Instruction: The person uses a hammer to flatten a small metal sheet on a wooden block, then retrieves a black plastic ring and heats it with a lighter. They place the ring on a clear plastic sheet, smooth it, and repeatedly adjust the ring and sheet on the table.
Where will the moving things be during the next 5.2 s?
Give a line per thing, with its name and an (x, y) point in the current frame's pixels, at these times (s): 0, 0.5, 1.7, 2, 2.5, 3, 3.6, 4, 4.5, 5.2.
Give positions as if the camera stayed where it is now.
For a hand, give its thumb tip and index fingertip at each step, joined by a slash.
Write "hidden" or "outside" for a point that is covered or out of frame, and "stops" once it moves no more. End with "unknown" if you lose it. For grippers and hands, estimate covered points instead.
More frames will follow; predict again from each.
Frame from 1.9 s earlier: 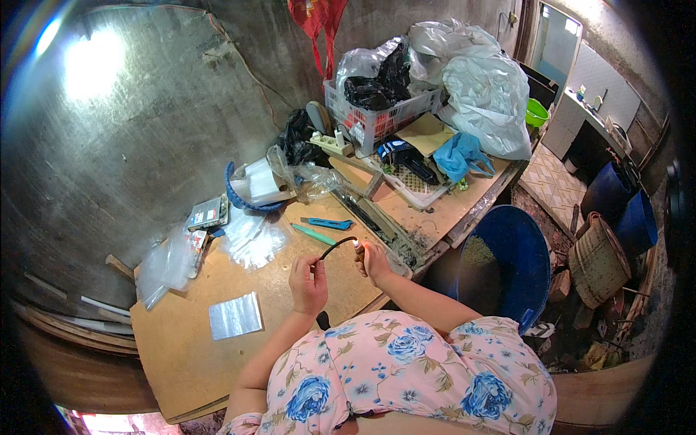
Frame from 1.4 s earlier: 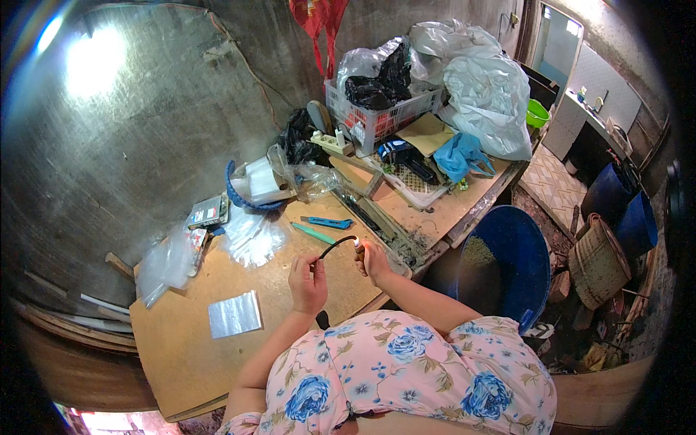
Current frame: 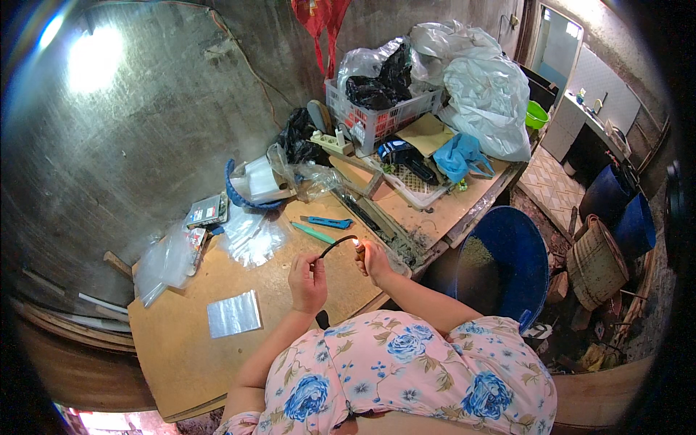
curved black ring piece: (334, 243) (334, 244) (335, 244) (335, 244) (335, 245) (348, 252) (394, 266) (382, 269) (387, 272) (387, 272)
orange lighter: (360, 253) (361, 254) (362, 255) (362, 255) (362, 255) (408, 240) (462, 256) (425, 209) (407, 209) (407, 209)
left hand: (321, 260)/(318, 260) (321, 261)/(319, 261) (320, 262)/(318, 260) (322, 262)/(320, 261) (321, 262)/(319, 261) (333, 266)/(332, 264) (374, 282)/(379, 277) (367, 280)/(373, 271) (249, 330)/(223, 321) (225, 344)/(222, 335)
right hand: (363, 238)/(360, 251) (365, 239)/(360, 253) (366, 239)/(361, 253) (366, 239)/(361, 254) (366, 238)/(362, 252) (421, 220)/(403, 232) (476, 242)/(458, 251) (422, 208)/(429, 209) (359, 212)/(364, 196) (259, 317)/(263, 317)

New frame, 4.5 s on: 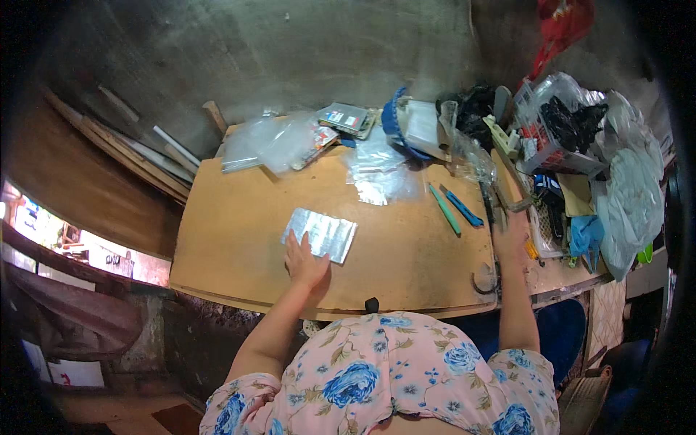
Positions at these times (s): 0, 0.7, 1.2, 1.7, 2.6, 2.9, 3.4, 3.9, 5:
stack of long clear plastic bags: (320, 235) (329, 225) (253, 220) (245, 206) (269, 200) (256, 196) (272, 209) (278, 204) (268, 199)
left hand: (326, 256)/(305, 232) (291, 254)/(292, 242) (259, 230)/(277, 225) (256, 232)/(259, 212) (254, 226)/(254, 205) (256, 230)/(272, 227) (249, 221)/(254, 213) (241, 214)/(245, 205) (229, 201)/(234, 202)
right hand: (497, 223)/(509, 212) (343, 250)/(346, 251) (266, 256)/(264, 249) (252, 247)/(255, 241) (259, 234)/(255, 224) (261, 230)/(256, 222) (273, 211)/(280, 200) (305, 196)/(306, 196) (371, 197)/(374, 195)

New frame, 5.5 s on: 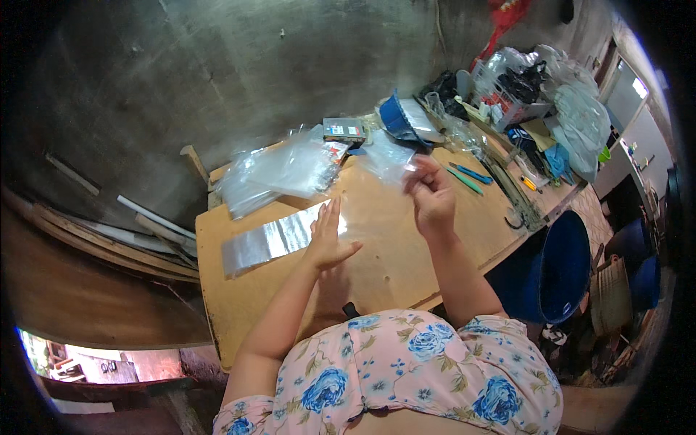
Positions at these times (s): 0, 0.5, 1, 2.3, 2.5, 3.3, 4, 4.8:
single clear plastic sheet: (383, 194) (407, 200) (401, 194) (402, 216) (393, 232) (376, 243) (378, 250) (390, 250)
left hand: (358, 248)/(332, 202) (398, 232)/(401, 234) (406, 223)/(409, 224) (376, 235)/(371, 234) (357, 226)/(351, 232) (370, 286)/(350, 263) (334, 307)/(318, 279) (411, 248)/(407, 249)
right hand: (414, 184)/(417, 158) (432, 201)/(436, 172) (416, 219)/(420, 202) (444, 186)/(437, 202) (441, 202)/(438, 215) (400, 251)/(400, 229) (436, 161)/(435, 160) (437, 232)/(436, 229)

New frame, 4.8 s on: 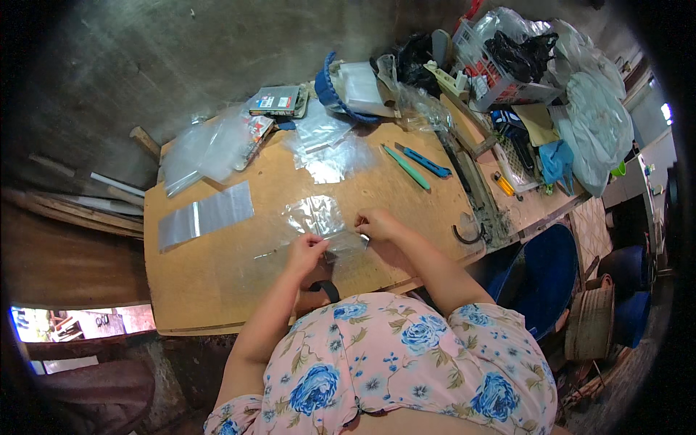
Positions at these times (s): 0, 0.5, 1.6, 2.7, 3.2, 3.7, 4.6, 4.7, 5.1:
curved black ring piece: (469, 241) (469, 241) (469, 241) (463, 240) (475, 242) (433, 298) (358, 227) stops
left hand: (326, 243)/(323, 243) (332, 239)/(319, 223) (338, 244)/(335, 225) stops
right hand: (358, 230)/(359, 225) (357, 224)/(357, 223) (364, 250)/(361, 233) (474, 234)/(485, 237) (487, 228)/(489, 227) (438, 304)/(434, 286) (356, 229)/(359, 225) stops

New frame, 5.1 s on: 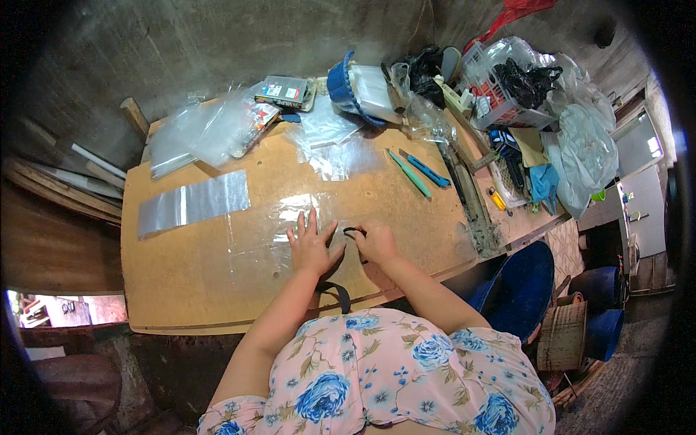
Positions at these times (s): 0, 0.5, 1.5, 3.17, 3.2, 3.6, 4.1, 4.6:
curved black ring piece: (358, 229) (350, 235) (317, 251) (205, 258) (205, 258) (201, 260) (207, 253) (218, 235)
left hand: (341, 245)/(334, 223) (343, 244)/(335, 223) (226, 286)/(213, 265) (207, 285)/(201, 260) stops
right hand: (356, 233)/(358, 229) (362, 236)/(357, 231) (334, 252)/(332, 245) (219, 258)/(220, 255) (219, 258)/(220, 255) (217, 261)/(218, 256) (221, 256)/(224, 250) (232, 238)/(235, 233)

